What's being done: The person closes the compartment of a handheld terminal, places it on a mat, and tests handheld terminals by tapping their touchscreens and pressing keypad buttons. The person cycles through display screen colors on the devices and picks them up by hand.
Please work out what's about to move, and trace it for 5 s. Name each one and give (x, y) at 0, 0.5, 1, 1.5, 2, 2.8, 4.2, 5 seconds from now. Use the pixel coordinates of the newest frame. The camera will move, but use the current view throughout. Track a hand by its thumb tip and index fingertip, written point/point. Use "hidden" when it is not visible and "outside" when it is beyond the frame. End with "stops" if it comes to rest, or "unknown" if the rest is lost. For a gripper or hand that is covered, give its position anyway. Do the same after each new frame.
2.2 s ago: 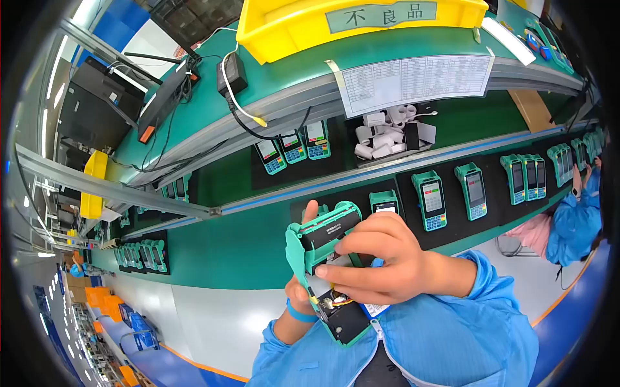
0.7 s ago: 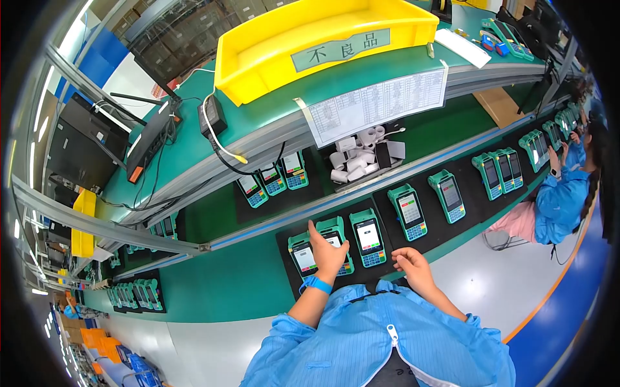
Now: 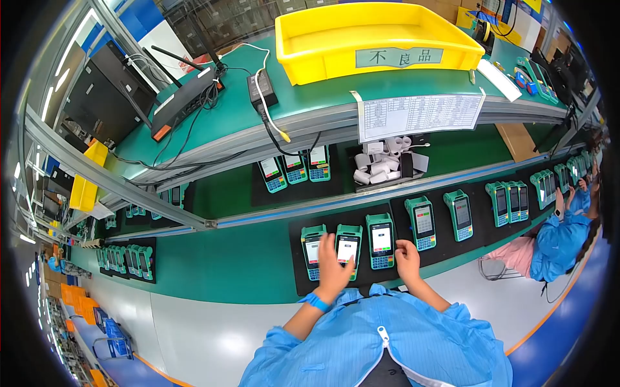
left hand: (351, 257)/(328, 235) (343, 280)/(338, 249) (344, 271)/(318, 249) (320, 263)/(306, 256) (319, 261)/(305, 254) (313, 260)/(308, 253) (318, 265)/(309, 254) (322, 263)/(306, 254)
right hand: (396, 250)/(397, 243) (389, 247)/(399, 233) (390, 252)/(397, 236) (367, 266)/(362, 254) (398, 252)/(400, 242) (397, 250)/(397, 245) (369, 270)/(362, 259) (370, 268)/(366, 253)

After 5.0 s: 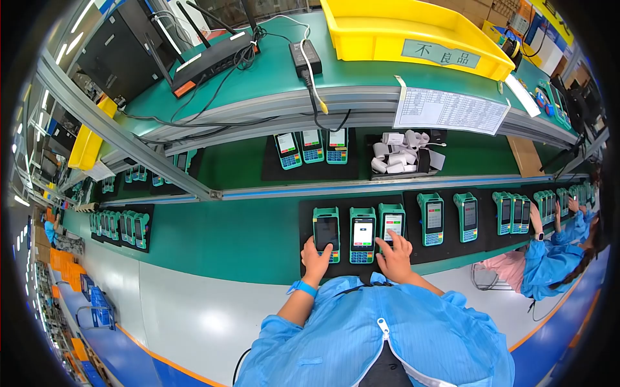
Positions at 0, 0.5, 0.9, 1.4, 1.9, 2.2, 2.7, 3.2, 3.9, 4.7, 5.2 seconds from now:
black mat: (310, 151) (310, 151) (310, 151) (310, 151) (310, 151) (314, 159) (302, 172) (282, 184) (253, 228) (249, 239) (249, 239)
green handheld terminal: (288, 149) (288, 149) (288, 149) (288, 149) (288, 149) (289, 156) (275, 167) (260, 178) (227, 228) (221, 237) (221, 237)
green handheld terminal: (311, 143) (311, 143) (311, 143) (311, 143) (311, 143) (314, 152) (298, 163) (282, 175) (252, 225) (245, 235) (245, 235)
green handheld terminal with yellow sticker: (337, 143) (337, 143) (337, 143) (337, 143) (337, 143) (338, 150) (321, 162) (304, 174) (275, 227) (270, 238) (270, 238)
left hand: (331, 246)/(314, 236) (330, 245)/(314, 236) (304, 246)/(299, 242) (232, 295)/(235, 292) (221, 213)/(228, 209) (258, 187)/(250, 176) (267, 168)/(264, 167) (233, 191)/(232, 187) (209, 255)/(208, 250) (219, 241)/(215, 231) (217, 243)/(218, 234)
right hand: (380, 256)/(378, 240) (408, 255)/(409, 246) (409, 254)/(410, 245) (344, 238)/(339, 228) (341, 181)/(349, 168) (345, 174)/(355, 162) (346, 159)/(357, 158) (326, 180)/(329, 180) (294, 255)/(299, 248) (285, 250)/(290, 242) (281, 247)/(286, 238)

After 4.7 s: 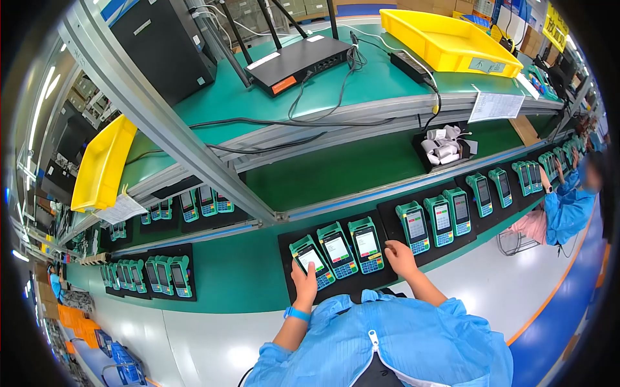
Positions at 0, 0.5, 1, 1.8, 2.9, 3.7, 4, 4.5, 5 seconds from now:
left hand: (309, 263)/(299, 255) (307, 267)/(302, 257) (309, 268)/(302, 258) (317, 267)/(300, 255) (305, 261)/(301, 251) (291, 264)/(301, 254) stops
right hand: (387, 251)/(388, 242) (379, 251)/(378, 241) (377, 252)/(377, 243) (363, 269)/(360, 255) (395, 249)/(397, 240) (392, 255)/(391, 247) stops

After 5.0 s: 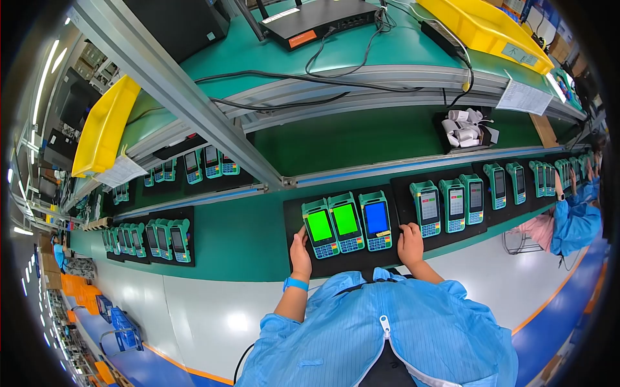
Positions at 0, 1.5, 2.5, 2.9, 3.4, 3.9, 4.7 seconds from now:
left hand: (294, 233)/(307, 225) (316, 237)/(305, 222) (324, 242)/(308, 225) (323, 243)/(307, 228) unknown
right hand: (402, 235)/(402, 227) (383, 228)/(387, 211) (377, 247)/(385, 222) (367, 262)/(364, 246) (359, 264)/(354, 236) (356, 261)/(354, 231) (386, 241)/(388, 225)

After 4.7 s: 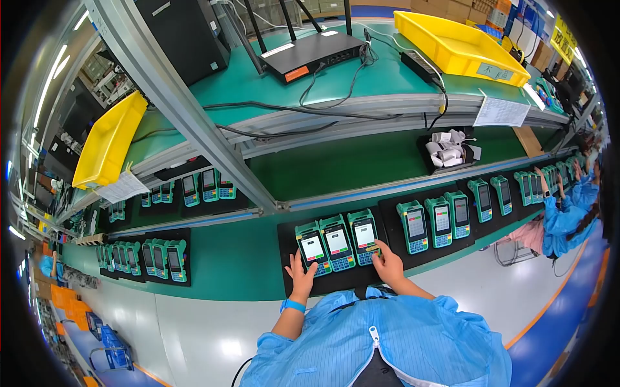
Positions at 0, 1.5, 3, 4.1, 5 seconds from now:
left hand: (316, 263)/(300, 249) (316, 259)/(300, 248) (320, 257)/(299, 247) (301, 261)/(302, 252) (301, 261)/(301, 251)
right hand: (375, 257)/(377, 242) (386, 249)/(384, 244) stops

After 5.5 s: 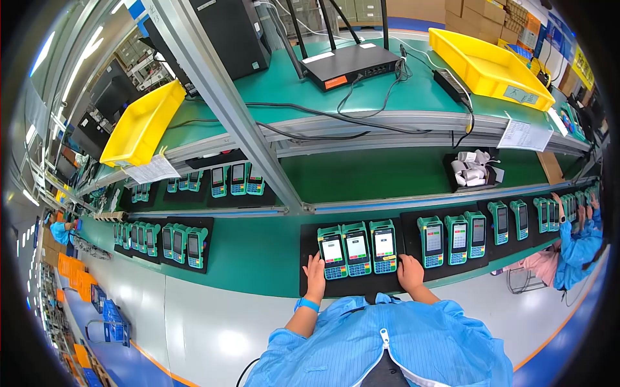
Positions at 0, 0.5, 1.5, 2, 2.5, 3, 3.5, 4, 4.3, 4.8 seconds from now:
right hand: (401, 264)/(401, 257) (401, 263)/(401, 256) (401, 262)/(401, 255) (394, 266)/(393, 256) (372, 268)/(369, 256) (381, 268)/(385, 252) (385, 277)/(400, 252) stops

